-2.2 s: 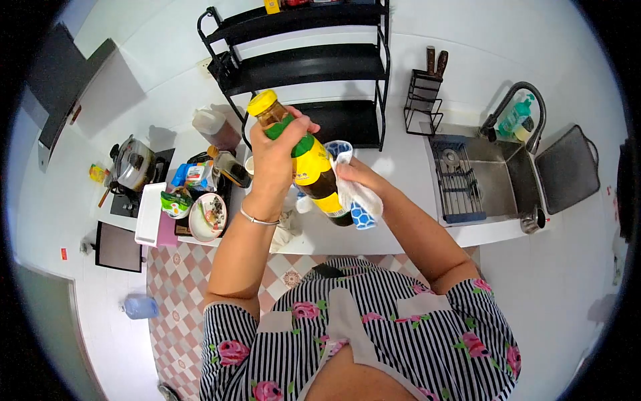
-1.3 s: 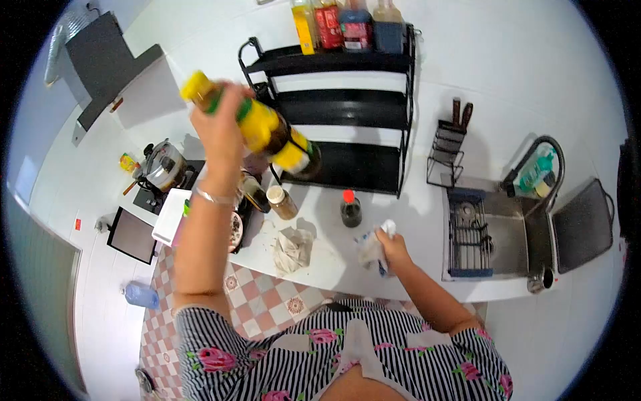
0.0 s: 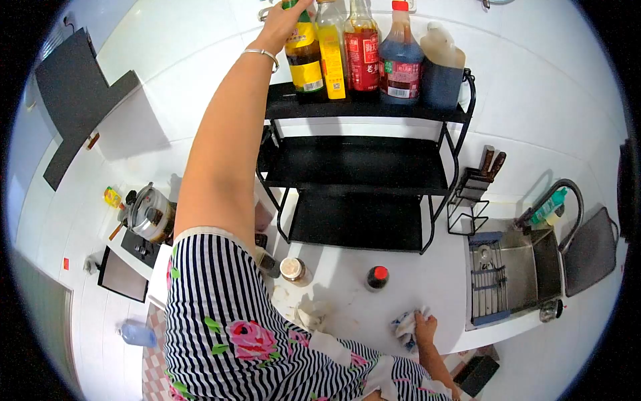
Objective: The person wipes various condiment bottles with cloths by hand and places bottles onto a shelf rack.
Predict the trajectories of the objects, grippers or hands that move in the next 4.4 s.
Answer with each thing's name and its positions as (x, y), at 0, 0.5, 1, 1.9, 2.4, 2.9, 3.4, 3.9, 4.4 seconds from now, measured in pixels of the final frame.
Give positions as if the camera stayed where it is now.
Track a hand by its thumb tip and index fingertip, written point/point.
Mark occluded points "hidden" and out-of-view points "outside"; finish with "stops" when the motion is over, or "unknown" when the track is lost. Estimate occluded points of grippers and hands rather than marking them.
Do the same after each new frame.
dark sauce bottle with yellow cap and yellow-green label: (303, 52) hidden hidden (306, 103) (306, 103) (306, 103) (306, 103) hidden hidden
blue and white patterned cloth: (406, 329) (407, 329) (408, 329) (398, 344) (389, 357) stops
vinegar bottle with orange cap and label: (267, 264) (267, 264) (261, 261) (282, 287) (343, 288) (361, 285) (361, 291) (329, 292) (306, 300)
left hand: outside/(303, 3) (226, 158)/(218, 146) (256, 252)/(246, 247) (273, 253)/(243, 255) (313, 218)/(355, 219) (343, 212)/(375, 242) (356, 256)/(371, 247) (295, 250)/(310, 250) (302, 307)/(301, 283)
right hand: (417, 313)/(420, 318) (417, 313)/(422, 314) (419, 311)/(420, 311) (303, 325)/(319, 272) (356, 339)/(334, 304) (376, 337)/(346, 307) (387, 337)/(338, 310) (362, 318)/(327, 309) (335, 332)/(310, 310)

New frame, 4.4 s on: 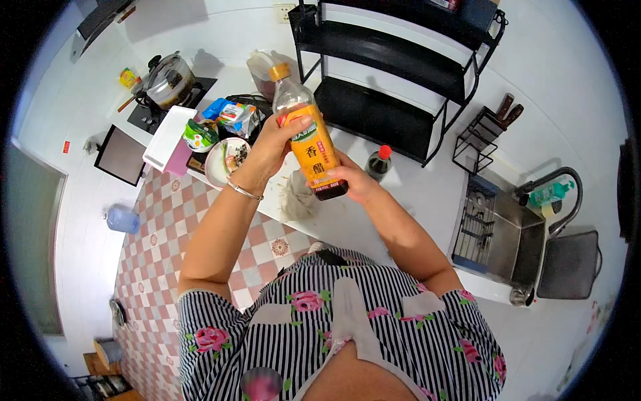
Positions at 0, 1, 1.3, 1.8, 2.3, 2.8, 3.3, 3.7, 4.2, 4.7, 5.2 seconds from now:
vinegar bottle with orange cap and label: (309, 138) (239, 184) (226, 201) (282, 194) (320, 190) (319, 191) (327, 191) (330, 194) (320, 183) (335, 188) (340, 162)
off-white rag: (298, 198) (298, 198) (298, 198) (302, 172) (333, 164) (343, 171) (337, 170) (350, 182) (338, 182) (357, 151) (367, 123)
left hand: (308, 118)/(312, 109) (235, 203)/(227, 169) (225, 209)/(213, 190) (301, 203)/(287, 182) (336, 202)/(323, 183) (335, 200)/(321, 182) (337, 201)/(326, 184) (335, 205)/(325, 186) (332, 195)/(320, 177) (329, 227)/(341, 186) (344, 201)/(327, 159)
right hand: (329, 172)/(309, 151) (309, 182)/(307, 143) (294, 208)/(296, 183) (310, 163)/(306, 144) (335, 142)/(328, 148) (350, 150)/(352, 146) (331, 171)/(338, 160) (334, 168)/(335, 174) (320, 194)/(330, 163) (347, 154)/(343, 148) (358, 126)/(360, 118)

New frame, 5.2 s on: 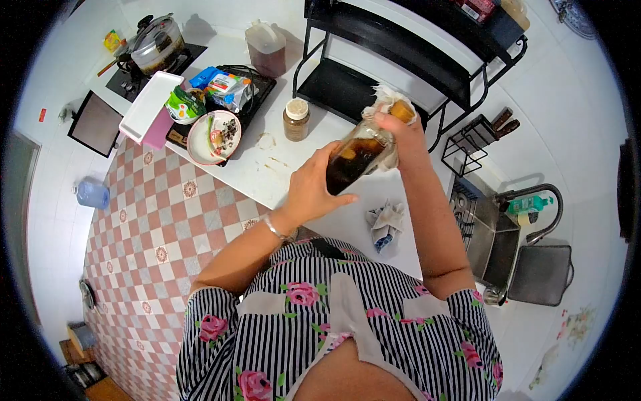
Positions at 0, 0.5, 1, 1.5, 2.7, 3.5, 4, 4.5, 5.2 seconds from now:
vinegar bottle with orange cap and label: (361, 153) (364, 148) (371, 153) (360, 138) (365, 106) (377, 146) (367, 147) (385, 164) (377, 184)
off-white rag: (387, 115) (393, 112) (392, 106) (372, 170) (370, 140) (421, 117) (405, 137) (407, 180) (392, 188)
left hand: (352, 193)/(338, 147) (352, 187)/(346, 154) (360, 204)/(355, 161) (358, 189)/(341, 154) (366, 176)/(354, 136) (365, 204)/(379, 169) (367, 204)/(363, 157) (356, 172)/(349, 130) (413, 160)/(404, 146)
right hand: (379, 117)/(378, 109) (385, 112)/(384, 103) (390, 111)/(383, 100) (366, 137)/(370, 117) (347, 168)/(340, 150) (418, 91)/(379, 72) (377, 158)/(377, 103) (384, 193)/(382, 138) (355, 216)/(370, 154)

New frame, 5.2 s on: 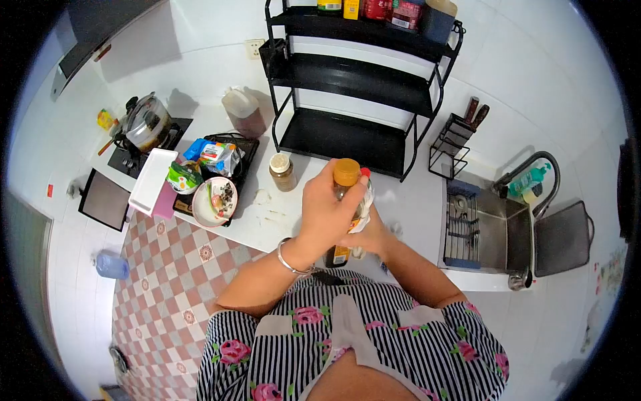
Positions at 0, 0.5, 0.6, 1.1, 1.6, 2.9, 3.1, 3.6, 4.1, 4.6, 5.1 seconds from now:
vinegar bottle with orange cap and label: (344, 213) (359, 240) (356, 243) (355, 250) (379, 335) (356, 226) (371, 191) (372, 219) (360, 192) (358, 181) (350, 180)
off-white rag: (363, 213) (374, 228) (371, 227) (370, 235) (392, 278) (382, 228) (401, 192) (411, 162) (397, 158) (396, 152) (386, 154)
left hand: (363, 184)/(355, 175) (362, 221)/(356, 195) (358, 229)/(349, 206) (348, 196)/(352, 214) (349, 272)/(392, 292) (338, 227)/(325, 177) (359, 246)/(332, 188) (353, 278)/(372, 244) (354, 235)/(340, 191) (355, 224)/(337, 190) (351, 215)/(331, 183)
right hand: (335, 244)/(337, 189) (378, 268)/(337, 249) (377, 273)/(334, 256) (379, 277)/(330, 260) (383, 314)/(338, 270) (363, 264)/(336, 214) (353, 219)/(357, 176) (398, 175)/(386, 166) (372, 152)/(373, 143) (370, 144)/(372, 136) (363, 145)/(367, 135)

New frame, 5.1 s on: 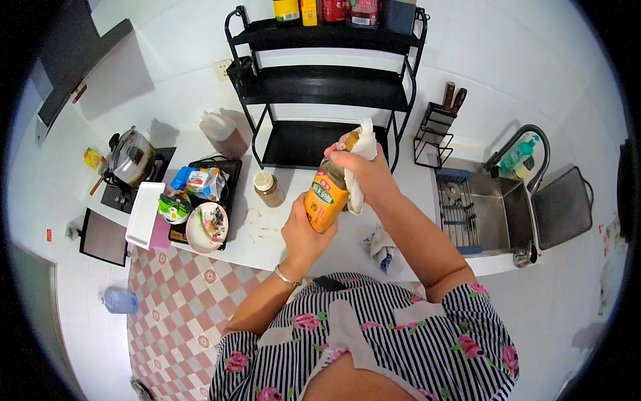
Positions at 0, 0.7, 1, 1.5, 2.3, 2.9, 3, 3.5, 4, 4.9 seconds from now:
vinegar bottle with orange cap and label: (329, 190) (328, 180) (314, 167) (323, 163) (319, 187) (300, 183) (303, 179) (296, 189) (290, 206) (308, 243)
off-white rag: (360, 160) (340, 192) (337, 176) (343, 184) (337, 187) (318, 190) (321, 200) (334, 216) (318, 232) (349, 254)
left hand: (337, 224)/(311, 196) (342, 227)/(322, 201) (342, 217)/(321, 193) (344, 217)/(318, 192) (333, 159)/(321, 142) (287, 144)/(293, 146) (277, 141)/(282, 143) (241, 160)/(251, 158) (229, 189)/(240, 184) (273, 215)/(275, 217)
right hand: (334, 155)/(338, 144) (315, 199)/(338, 166) (320, 174)/(340, 138) (319, 188)/(318, 164) (310, 210)/(317, 171) (307, 206)/(320, 164) (313, 208)/(323, 169) (350, 174)/(329, 179) (333, 189)/(313, 193) (314, 236)/(298, 257)

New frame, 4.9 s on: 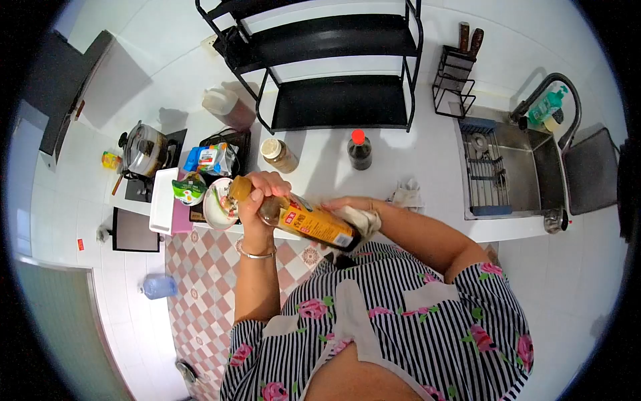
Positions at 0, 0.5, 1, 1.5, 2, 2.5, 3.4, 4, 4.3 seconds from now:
vinegar bottle with orange cap and label: (303, 220) (314, 169) (314, 186) (316, 207) (290, 211) (308, 202) (303, 183) (259, 193) (292, 188)
off-white rag: (361, 223) (338, 207) (358, 190) (357, 198) (319, 178) (280, 170) (294, 151) (312, 186) (312, 186)
left hand: (260, 193)/(266, 194) (316, 201)/(295, 173) (305, 218)/(322, 198) (327, 251)/(328, 218) (290, 250)/(314, 226) (318, 240)/(312, 211) (316, 215)/(292, 196) (285, 218)/(268, 205) (313, 221)/(301, 206)
right hand: (320, 205)/(306, 228) (316, 197)/(310, 178) (325, 124)/(290, 146) (349, 136)/(316, 160) (336, 143)/(308, 155) (292, 158)/(293, 156) (293, 156)/(297, 142) (361, 204)/(365, 188) (414, 206)/(418, 200)

